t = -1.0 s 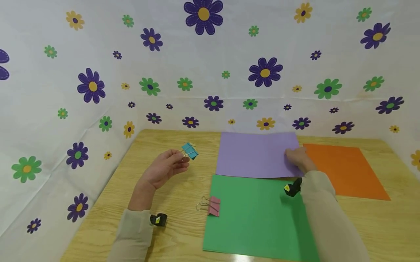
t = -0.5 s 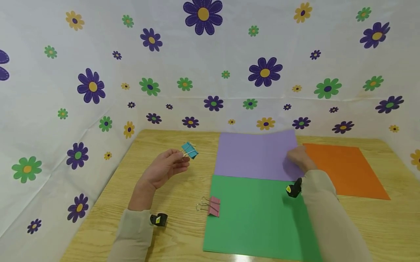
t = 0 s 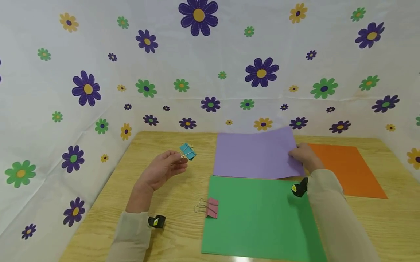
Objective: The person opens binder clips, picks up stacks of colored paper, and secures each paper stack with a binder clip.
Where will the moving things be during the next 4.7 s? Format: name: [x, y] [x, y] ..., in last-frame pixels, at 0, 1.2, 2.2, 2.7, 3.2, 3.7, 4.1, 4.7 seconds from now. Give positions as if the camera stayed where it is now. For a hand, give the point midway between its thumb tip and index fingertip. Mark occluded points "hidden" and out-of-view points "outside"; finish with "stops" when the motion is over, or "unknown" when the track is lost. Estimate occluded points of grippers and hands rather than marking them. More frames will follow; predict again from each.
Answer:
blue binder clip: [188, 151] [187, 153] [188, 156] [187, 148] [196, 146] [196, 145] [201, 147] [208, 150]
purple paper stack: [257, 155] [261, 150] [271, 151] [273, 149] [276, 146] stops
left hand: [176, 155] [176, 156] [176, 156] [176, 147] [182, 146] [182, 145] [186, 146] [193, 148]
right hand: [280, 151] [284, 149] [294, 152] unknown

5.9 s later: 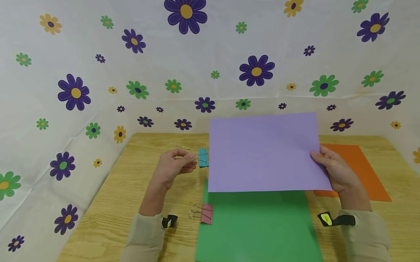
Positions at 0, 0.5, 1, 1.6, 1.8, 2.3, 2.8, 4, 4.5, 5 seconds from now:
purple paper stack: [266, 153] [262, 155] [259, 157] [258, 158] [257, 158] [254, 160] [256, 159] [254, 157] [254, 157] [253, 153]
right hand: [294, 147] [291, 149] [289, 150] [286, 149] [286, 150] [283, 153] stops

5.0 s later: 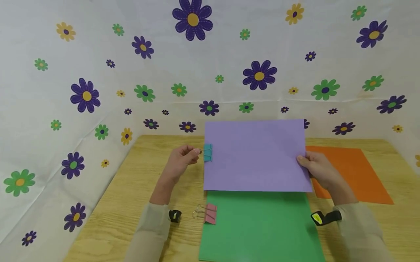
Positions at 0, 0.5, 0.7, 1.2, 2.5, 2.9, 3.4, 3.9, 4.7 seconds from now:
blue binder clip: [207, 152] [210, 149] [211, 147] [211, 145] [216, 149] [214, 150] [214, 152] stops
left hand: [193, 150] [196, 147] [196, 145] [197, 143] [203, 147] stops

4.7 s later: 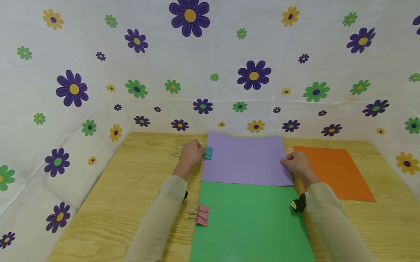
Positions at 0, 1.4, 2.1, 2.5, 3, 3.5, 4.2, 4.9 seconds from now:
left hand: [196, 147] [196, 146] [195, 146] [188, 146] [188, 150] [194, 152] [192, 154] [188, 151]
right hand: [272, 161] [274, 159] [279, 162] [283, 161] [281, 161] [280, 159] [278, 163] [277, 164]

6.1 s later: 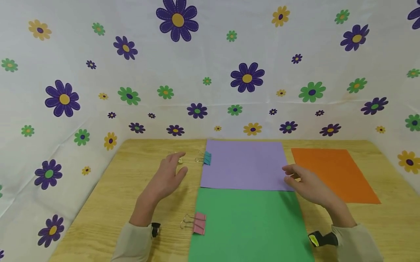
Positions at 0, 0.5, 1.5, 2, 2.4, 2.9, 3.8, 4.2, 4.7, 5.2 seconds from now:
left hand: [181, 158] [185, 160] [194, 164] unknown
right hand: [272, 170] [272, 168] [272, 170] [277, 167] [288, 165] [300, 163] [310, 163] [315, 162] [320, 166] [316, 172]

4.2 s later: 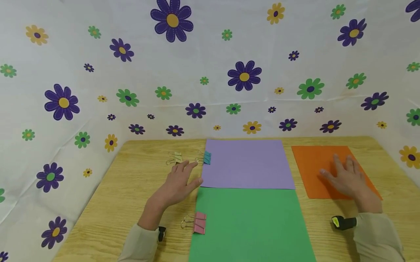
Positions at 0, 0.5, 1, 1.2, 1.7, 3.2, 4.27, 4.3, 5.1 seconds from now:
right hand: [314, 159] [320, 164] [317, 170] stops

